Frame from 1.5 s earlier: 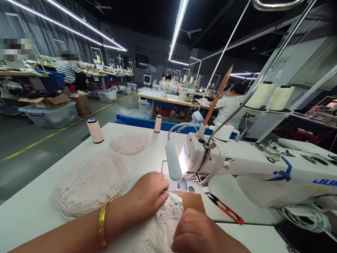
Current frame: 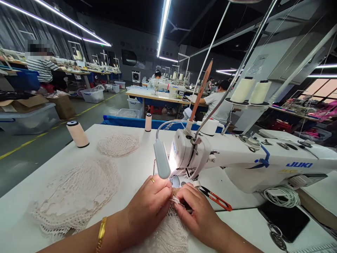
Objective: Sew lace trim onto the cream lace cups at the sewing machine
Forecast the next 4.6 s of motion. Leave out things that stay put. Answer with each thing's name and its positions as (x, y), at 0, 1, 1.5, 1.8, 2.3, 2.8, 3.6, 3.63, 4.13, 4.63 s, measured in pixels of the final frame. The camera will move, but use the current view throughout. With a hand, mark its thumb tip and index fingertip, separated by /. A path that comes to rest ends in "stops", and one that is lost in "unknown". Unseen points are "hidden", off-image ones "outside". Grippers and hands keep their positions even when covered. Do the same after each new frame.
cream lace cup: (171, 228) (172, 228) (174, 230) (181, 239) (175, 230) (184, 220) (182, 219) (182, 218) (182, 213) (180, 209)
left hand: (167, 193)/(170, 203) (167, 193)/(171, 202) (168, 193)/(171, 204) (175, 216)/(177, 223) (166, 201)/(166, 206) (171, 199)/(171, 211) (167, 196)/(169, 204) (167, 196)/(168, 203) (167, 194)/(170, 198) (167, 194)/(170, 198)
right hand: (178, 201)/(180, 207) (181, 200)/(180, 205) (183, 200)/(182, 207) (189, 224)/(186, 229) (178, 200)/(181, 200) (198, 192)/(190, 192) (183, 193)/(173, 193) (184, 193)/(173, 192) (185, 190)/(173, 185) (182, 195)/(173, 189)

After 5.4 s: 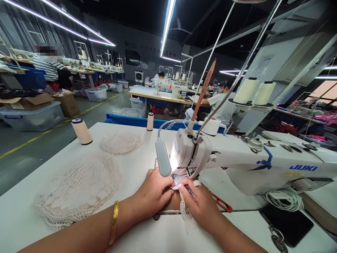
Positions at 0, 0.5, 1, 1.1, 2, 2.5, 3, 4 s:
left hand: (170, 188)/(171, 192) (169, 185)/(171, 188) (169, 183)/(170, 187) (168, 185)/(170, 188) (173, 186)/(169, 191) (168, 197)/(166, 209) (167, 192)/(167, 200) (163, 201)/(168, 205)

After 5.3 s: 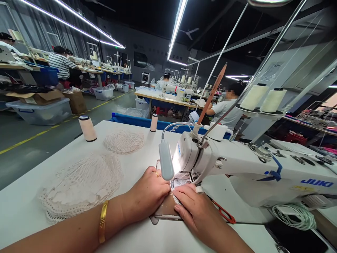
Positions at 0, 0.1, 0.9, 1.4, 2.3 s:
cream lace cup: (175, 186) (176, 186) (167, 188) (171, 201) (172, 198)
left hand: (166, 189)/(164, 198) (165, 189)/(163, 196) (165, 203)/(158, 207) (167, 197)/(164, 207) (166, 202)/(165, 208)

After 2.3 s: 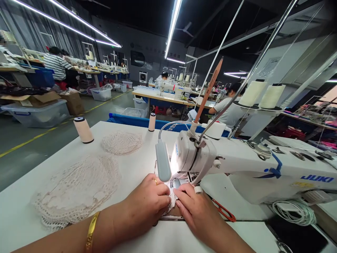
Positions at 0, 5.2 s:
left hand: (165, 203)/(164, 209) (103, 212)/(99, 212)
right hand: (182, 199)/(173, 197) (174, 211)/(168, 194)

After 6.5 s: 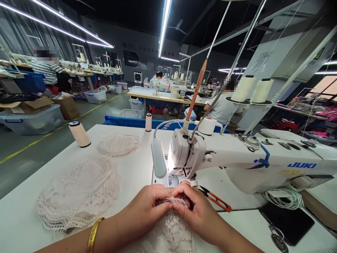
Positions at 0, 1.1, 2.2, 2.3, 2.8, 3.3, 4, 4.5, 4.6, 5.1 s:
cream lace cup: (172, 225) (170, 225) (168, 217) (168, 217) (170, 212) (173, 191) (171, 188) (172, 193) (172, 191) (173, 190)
left hand: (176, 203)/(180, 211) (167, 192)/(169, 201) (165, 190)/(167, 197) (165, 190)/(167, 196) (165, 198)/(165, 199) (161, 194)/(166, 198) (172, 198)/(167, 201) (170, 207)/(166, 221) (170, 205)/(167, 218) (166, 195)/(166, 202)
right hand: (172, 201)/(173, 200) (175, 189)/(175, 193) (179, 188)/(174, 194) (180, 188)/(174, 193) (181, 191)/(174, 188) (181, 192)/(176, 197) (182, 186)/(177, 192) (176, 206)/(182, 216) (176, 204)/(182, 214) (172, 200)/(174, 197)

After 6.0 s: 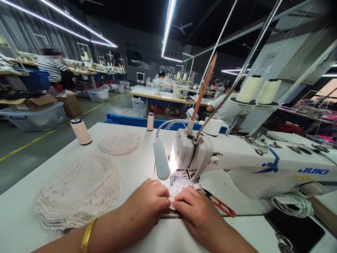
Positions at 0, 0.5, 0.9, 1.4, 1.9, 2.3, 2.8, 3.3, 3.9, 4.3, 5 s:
cream lace cup: (174, 190) (176, 187) (174, 185) (170, 184) (161, 212) (171, 212) (174, 208) (176, 197) (173, 189) (175, 184) (167, 184)
left hand: (165, 200)/(166, 212) (163, 202)/(171, 206) (163, 192)/(167, 200) (165, 185)/(162, 193) (162, 187)/(160, 196) (166, 199)/(165, 207) (168, 199)/(166, 206) (167, 201)/(166, 213) (165, 205)/(165, 217) (165, 198)/(163, 208) (165, 189)/(168, 180)
right hand: (183, 205)/(173, 209) (185, 200)/(173, 201) (186, 198)/(171, 195) (183, 194)/(171, 189) (183, 202)/(171, 203) (185, 203)/(176, 210) (188, 201)/(181, 210) (188, 202)/(174, 203) (186, 207)/(175, 211) (188, 201)/(173, 198) (188, 192)/(174, 181)

